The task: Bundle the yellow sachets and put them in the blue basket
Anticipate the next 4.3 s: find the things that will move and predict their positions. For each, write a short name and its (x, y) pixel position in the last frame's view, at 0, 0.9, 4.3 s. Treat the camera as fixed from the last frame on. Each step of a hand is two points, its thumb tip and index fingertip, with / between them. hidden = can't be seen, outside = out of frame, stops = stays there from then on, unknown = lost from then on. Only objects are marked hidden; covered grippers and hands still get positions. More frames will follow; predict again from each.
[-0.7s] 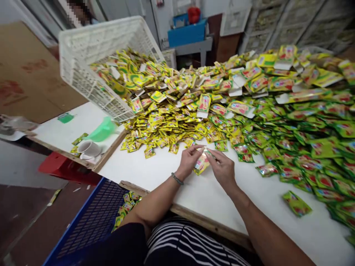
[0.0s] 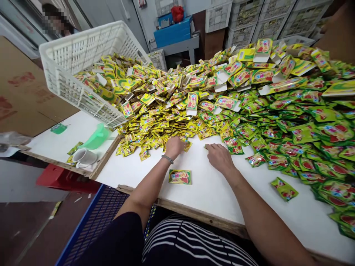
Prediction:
small yellow-green printed box: (185, 144) (201, 150) (197, 159)
left hand: (186, 143)/(179, 143) (202, 149)/(197, 147) (204, 161)/(201, 153)
right hand: (211, 152)/(205, 147) (204, 148)/(206, 139) (201, 154)/(203, 151)

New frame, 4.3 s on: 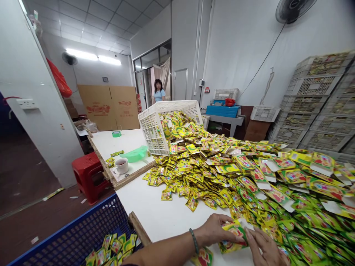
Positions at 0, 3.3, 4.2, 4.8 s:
small yellow-green printed box: (233, 236) (227, 227) (225, 233) (226, 234)
left hand: (246, 246)/(240, 233) (226, 215)/(229, 212) (230, 228)/(229, 216) (231, 229)/(230, 217)
right hand: (241, 234)/(241, 231) (226, 236)/(236, 218) (219, 240)/(233, 218) (220, 240)/(232, 219)

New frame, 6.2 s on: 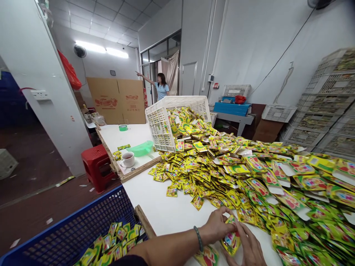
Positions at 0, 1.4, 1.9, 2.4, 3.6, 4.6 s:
small yellow-green printed box: (207, 256) (207, 256) (207, 256) hidden (188, 241) hidden
small yellow-green printed box: (231, 236) (230, 235) (231, 244) (193, 235) (198, 235) hidden
green watermelon sachet: hidden hidden hidden (255, 247) (273, 253) (264, 249)
left hand: (238, 231)/(234, 218) (239, 230)/(233, 218) (245, 248)/(239, 232) outside (202, 252)/(198, 228) unknown

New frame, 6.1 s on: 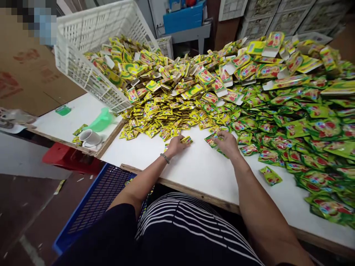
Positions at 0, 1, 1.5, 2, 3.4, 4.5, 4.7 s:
small yellow-green printed box: hidden hidden hidden (192, 82) (199, 147) (198, 144) (197, 144)
green watermelon sachet: (214, 141) (222, 148) (221, 148) (220, 148) hidden hidden hidden
left hand: (191, 145)/(187, 141) (213, 129)/(213, 117) (209, 77)/(198, 67) (190, 94)/(194, 93) (203, 142)/(201, 143) (204, 139)/(201, 138) (202, 137)/(199, 135)
right hand: (211, 138)/(215, 136) (214, 130)/(213, 131) (220, 130)/(216, 128) (219, 130)/(217, 130) unknown

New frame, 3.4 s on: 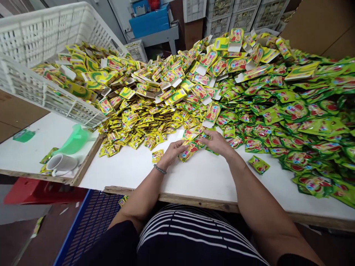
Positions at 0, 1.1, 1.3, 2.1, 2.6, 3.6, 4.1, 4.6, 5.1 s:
small yellow-green printed box: (188, 151) (187, 148) (186, 148) (185, 147) (186, 149) (181, 150) (187, 172) stops
small yellow-green printed box: hidden hidden hidden hidden hidden hidden (192, 134) (192, 144) (194, 140)
green watermelon sachet: hidden hidden (214, 145) (214, 145) (214, 145) (214, 145) (214, 145) (225, 141) (227, 137)
left hand: (191, 147)/(189, 147) (191, 143)/(188, 141) (189, 141)/(186, 139) (188, 143)/(183, 133) (190, 144)/(184, 136) (183, 140)/(180, 134) (192, 143)/(188, 141) (187, 143)/(197, 139) (201, 144)/(190, 136)

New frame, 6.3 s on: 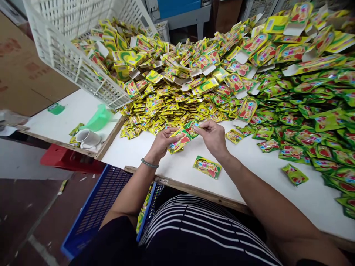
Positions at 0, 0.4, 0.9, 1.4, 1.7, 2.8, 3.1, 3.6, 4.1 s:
small yellow-green printed box: (179, 141) (157, 147) (188, 144) (214, 142) (215, 142) (217, 141) (215, 142) (216, 139) (212, 143)
green watermelon sachet: (192, 129) (162, 136) (203, 135) hidden hidden hidden hidden hidden hidden
small yellow sachet: (176, 144) (176, 144) (213, 130) (231, 136) (230, 134) hidden hidden hidden hidden
left hand: (184, 138)/(181, 131) (162, 143)/(159, 138) (195, 142)/(192, 135) (227, 140)/(220, 134) (226, 141)/(220, 134) (224, 139)/(220, 131) (224, 138)/(219, 130) (223, 132)/(215, 124) (220, 134)/(208, 127)
right hand: (192, 126)/(198, 130) (175, 141)/(180, 139) (209, 133)/(209, 133) (228, 136)/(227, 135) (226, 135)/(227, 132) (228, 131)/(234, 119) (224, 133)/(225, 123) (223, 130)/(221, 130) (221, 132)/(217, 132)

